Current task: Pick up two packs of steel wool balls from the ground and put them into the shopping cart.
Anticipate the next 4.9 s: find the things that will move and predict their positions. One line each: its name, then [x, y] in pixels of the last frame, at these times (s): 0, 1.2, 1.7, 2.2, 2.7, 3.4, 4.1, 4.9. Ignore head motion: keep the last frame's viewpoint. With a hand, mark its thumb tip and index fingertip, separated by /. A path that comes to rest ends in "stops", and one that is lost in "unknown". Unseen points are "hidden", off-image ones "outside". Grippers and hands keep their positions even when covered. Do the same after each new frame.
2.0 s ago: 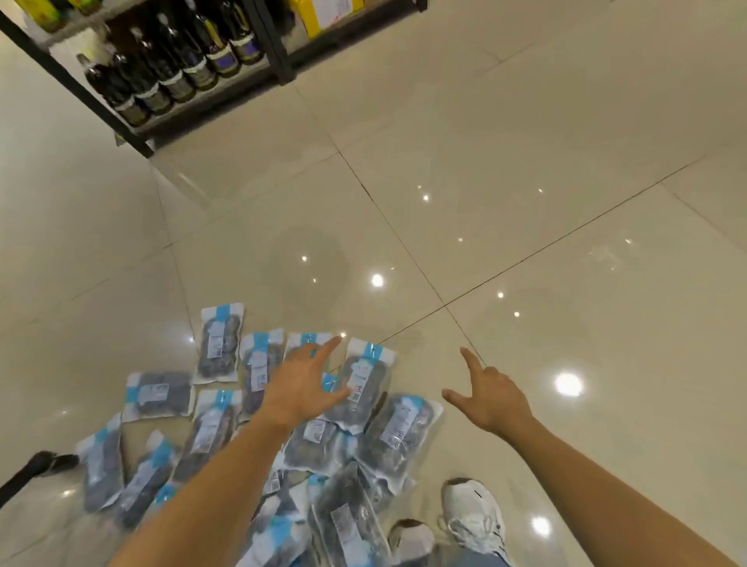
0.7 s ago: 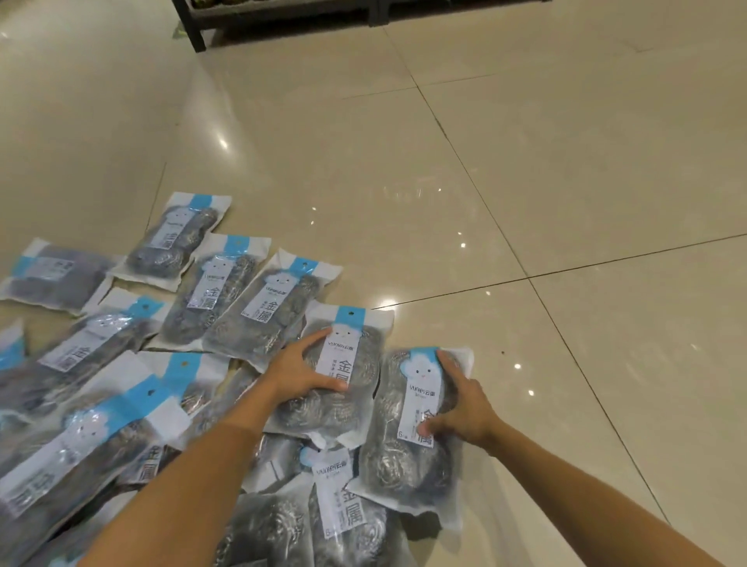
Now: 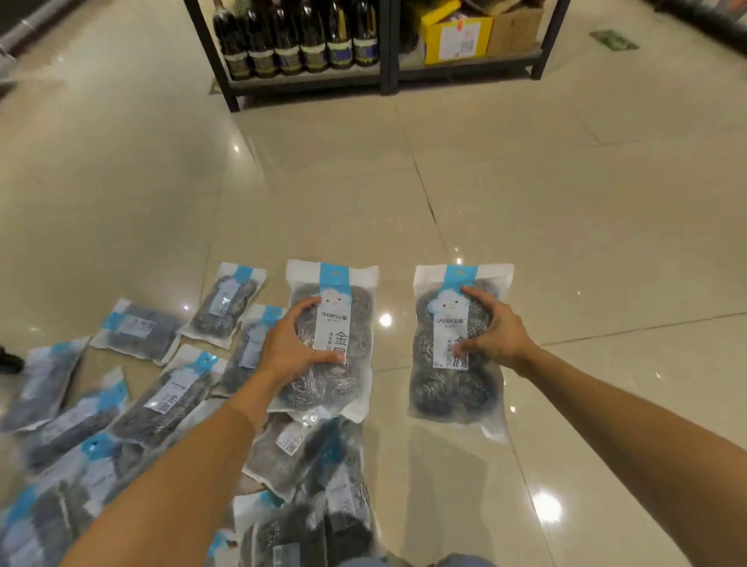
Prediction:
steel wool pack with blue tab: [328, 340] hidden hidden hidden outside outside outside outside
steel wool pack with blue tab: [459, 345] hidden hidden hidden outside outside outside outside

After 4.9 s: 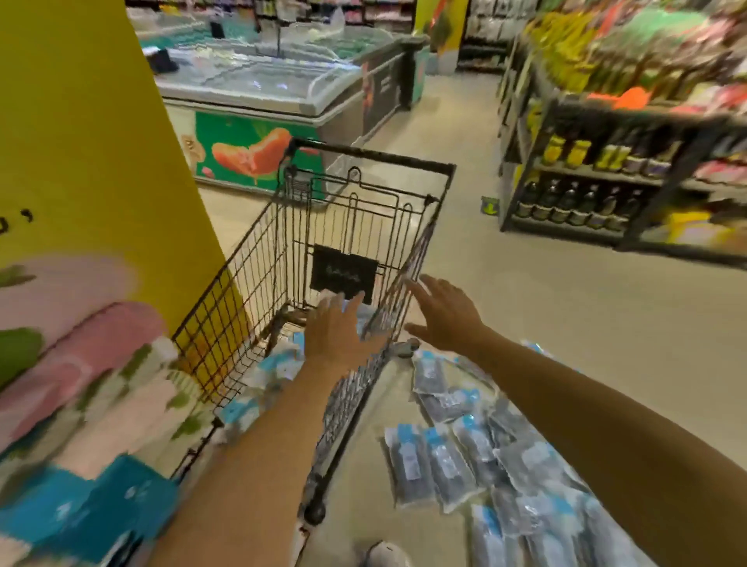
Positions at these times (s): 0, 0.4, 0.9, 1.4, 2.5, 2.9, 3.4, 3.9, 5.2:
steel wool pack with blue tab: hidden outside outside outside outside outside outside [635, 552] [289, 302]
steel wool pack with blue tab: hidden outside outside outside outside outside outside outside [355, 241]
left hand: [386, 330]/[360, 287] [577, 463]/[554, 386] outside outside outside outside outside outside/[584, 443] [305, 297]/[248, 283]
right hand: [402, 323]/[405, 272] [649, 466]/[668, 400] outside outside outside outside outside outside [367, 250]/[345, 217]

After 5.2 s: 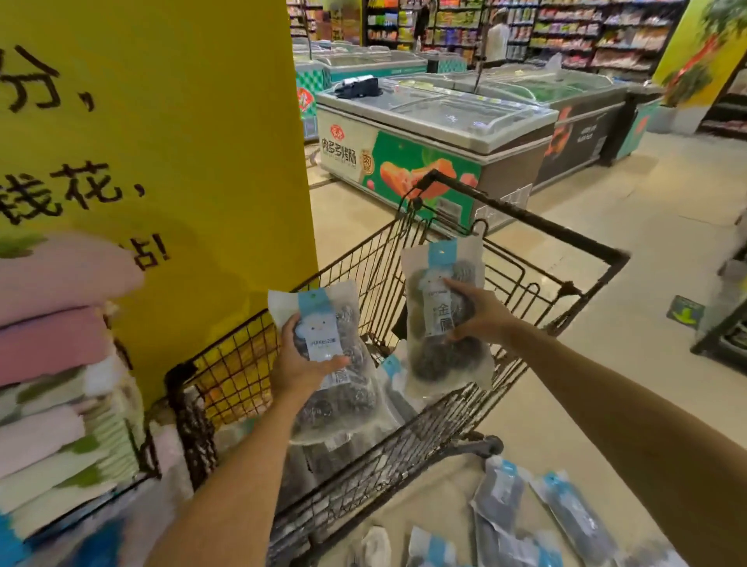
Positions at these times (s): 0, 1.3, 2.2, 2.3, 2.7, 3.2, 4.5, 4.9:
steel wool pack with blue tab: [327, 360] [374, 395] [373, 394] [386, 392] [386, 392] [386, 392] hidden hidden
steel wool pack with blue tab: [446, 316] [418, 379] [419, 377] [423, 379] [423, 379] [423, 379] hidden hidden
left hand: [349, 361]/[301, 317] [407, 408]/[351, 375] [397, 395]/[359, 361] [400, 380]/[369, 346] [489, 381]/[455, 312] outside outside outside
right hand: [450, 337]/[444, 282] [425, 394]/[401, 356] [420, 382]/[408, 339] [424, 365]/[416, 323] [521, 371]/[530, 305] outside unknown

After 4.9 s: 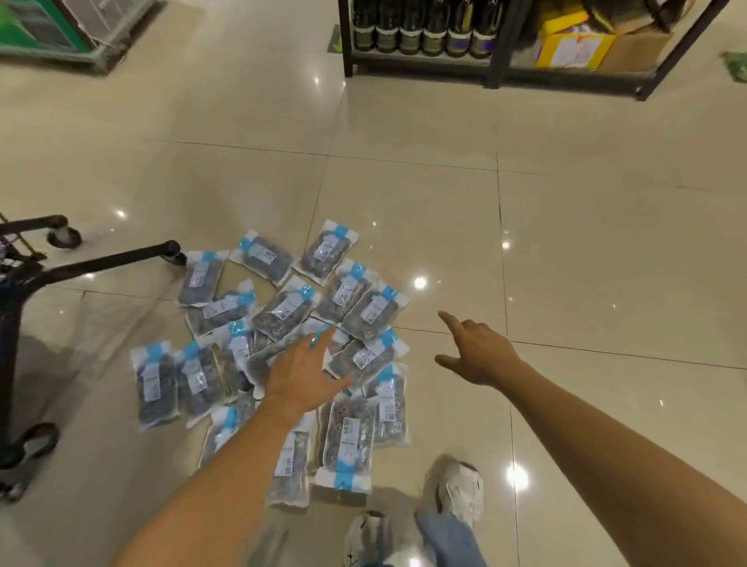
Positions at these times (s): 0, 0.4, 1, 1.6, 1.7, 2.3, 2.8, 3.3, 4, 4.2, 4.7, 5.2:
steel wool pack with blue tab: [263, 257] [263, 257] [263, 257] [263, 257] [263, 257] [263, 257] [272, 258] [271, 248] [258, 204] [266, 222] [284, 269] [272, 272]
left hand: [353, 372]/[331, 320] [414, 253]/[371, 225] [334, 148]/[289, 140] [265, 152]/[228, 146] [267, 179]/[232, 172] [282, 249]/[251, 248] [286, 251]/[259, 249] [286, 242]/[257, 238] [277, 197]/[242, 187] [284, 221]/[251, 205] [298, 269]/[272, 255] [288, 271]/[260, 260]
right hand: [435, 350]/[441, 304] [488, 226]/[482, 186] [394, 61]/[374, 31] [304, 88]/[284, 71] [303, 117]/[285, 101] [303, 187]/[288, 174] [303, 191]/[288, 181] [311, 195]/[295, 185] [320, 156]/[311, 141] [325, 185]/[320, 169] [329, 254]/[332, 236] [317, 255]/[323, 226]

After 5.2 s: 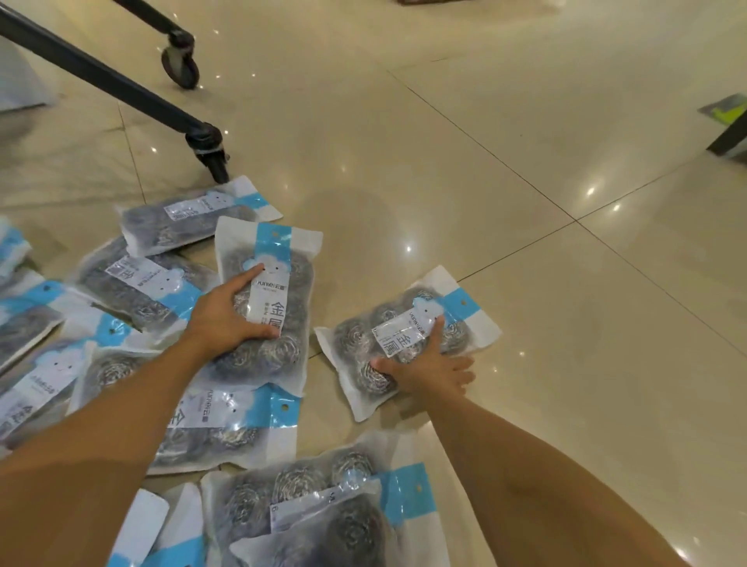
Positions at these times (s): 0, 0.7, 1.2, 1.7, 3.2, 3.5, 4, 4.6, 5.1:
steel wool pack with blue tab: [264, 306] [258, 308] hidden hidden hidden hidden hidden outside outside
steel wool pack with blue tab: [405, 336] [404, 304] hidden hidden hidden hidden hidden outside outside
right hand: [372, 358]/[446, 318] [402, 327]/[409, 269] unknown

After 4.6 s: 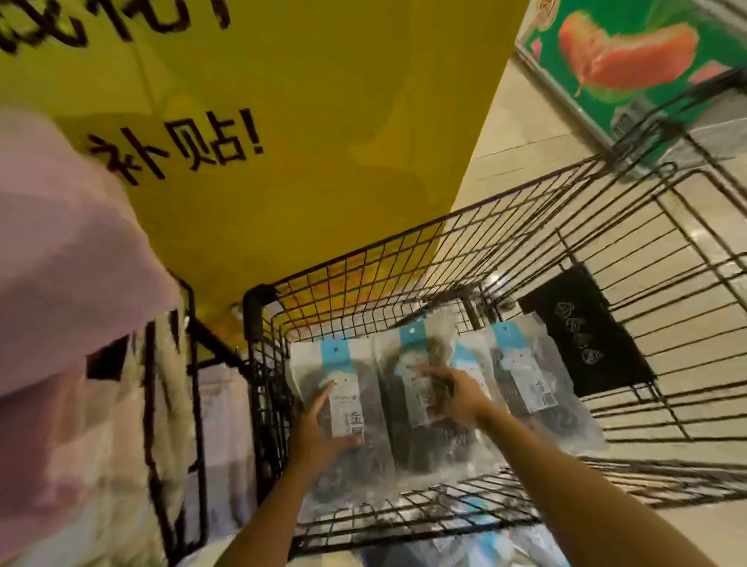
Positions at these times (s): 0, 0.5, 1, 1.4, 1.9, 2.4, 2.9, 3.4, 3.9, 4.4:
steel wool pack with blue tab: [342, 421] [336, 417] [335, 421] [338, 436] [338, 436] [338, 436] hidden hidden hidden hidden
left hand: [361, 447]/[335, 386] [368, 454]/[328, 381] [360, 458]/[326, 377] [397, 421]/[377, 347] outside unknown
right hand: [435, 423]/[420, 375] [404, 449]/[407, 367] [415, 442]/[415, 367] [432, 426]/[453, 361] outside unknown

